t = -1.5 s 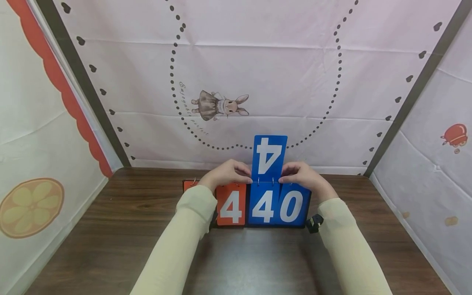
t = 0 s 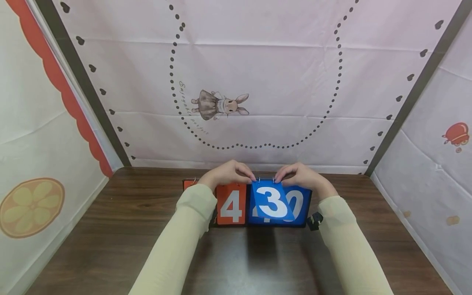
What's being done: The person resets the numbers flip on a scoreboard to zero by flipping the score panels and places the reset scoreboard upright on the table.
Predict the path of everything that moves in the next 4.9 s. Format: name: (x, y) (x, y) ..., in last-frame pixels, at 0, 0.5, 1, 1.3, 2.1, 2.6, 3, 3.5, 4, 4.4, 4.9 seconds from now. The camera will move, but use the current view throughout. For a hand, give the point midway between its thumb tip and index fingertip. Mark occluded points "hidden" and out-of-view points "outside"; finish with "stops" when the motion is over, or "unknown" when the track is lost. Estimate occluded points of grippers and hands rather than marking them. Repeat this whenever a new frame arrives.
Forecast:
blue number card 2 (3 on reverse): hidden hidden hidden hidden (266, 177) (264, 174) (266, 161) (265, 159) (268, 154) (270, 160) (270, 159)
right hand: (267, 182) (267, 181) (265, 178) (263, 173) (264, 173) (264, 171) (267, 164) (266, 176) stops

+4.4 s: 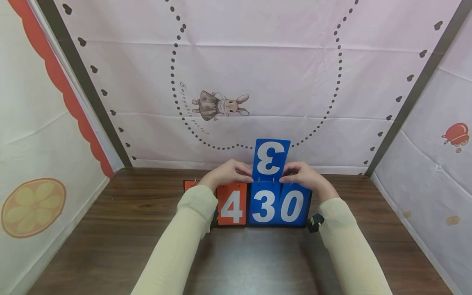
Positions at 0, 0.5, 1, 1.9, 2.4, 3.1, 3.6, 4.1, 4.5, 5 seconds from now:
blue number card 2 (3 on reverse): (271, 160) (270, 159) (271, 158) (273, 164) (274, 165) (274, 195) (271, 205) (265, 204) stops

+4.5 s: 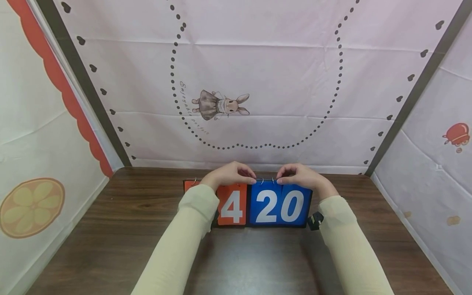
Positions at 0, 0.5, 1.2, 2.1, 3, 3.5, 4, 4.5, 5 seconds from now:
blue number card 1 (2 on reverse): hidden hidden (266, 178) (266, 159) (273, 170) (274, 174) (275, 174) (273, 175) (274, 198)

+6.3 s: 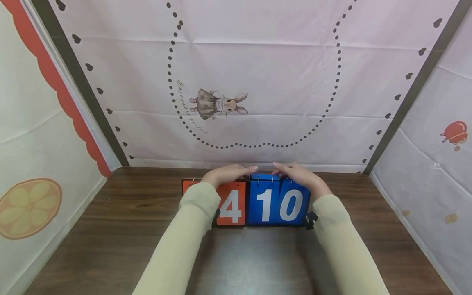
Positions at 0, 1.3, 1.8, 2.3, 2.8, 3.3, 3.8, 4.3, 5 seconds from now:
blue number card 0 (1 on reverse): (265, 176) (267, 153) (270, 163) (272, 174) (272, 190) (264, 204) (263, 204) stops
right hand: (263, 169) (268, 175) (268, 178) (266, 179) (267, 181) (264, 179) (265, 182) (241, 167) (231, 176)

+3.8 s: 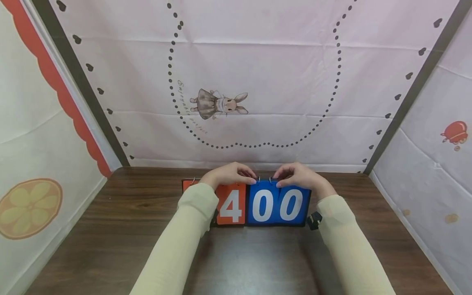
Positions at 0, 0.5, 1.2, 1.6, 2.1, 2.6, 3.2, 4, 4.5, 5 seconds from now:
red number card 3 (4 on reverse): hidden hidden hidden (230, 180) (231, 178) (231, 159) (232, 157) (232, 161) (230, 182) (232, 206)
right hand: (265, 182) (242, 167) (232, 176) (231, 180) (231, 173) (233, 175) (233, 178) (234, 177) (233, 182) (233, 184)

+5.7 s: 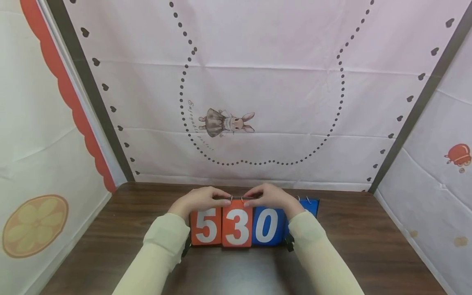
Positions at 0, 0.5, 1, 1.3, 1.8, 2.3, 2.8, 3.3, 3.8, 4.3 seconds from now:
red number card 2 (3 on reverse): hidden hidden hidden (237, 195) (239, 191) (238, 174) (241, 176) (241, 192) (240, 217) (238, 224)
right hand: (234, 200) (235, 200) (236, 190) (237, 191) (239, 186) (242, 192) (242, 194) (243, 196) (242, 199) (241, 195)

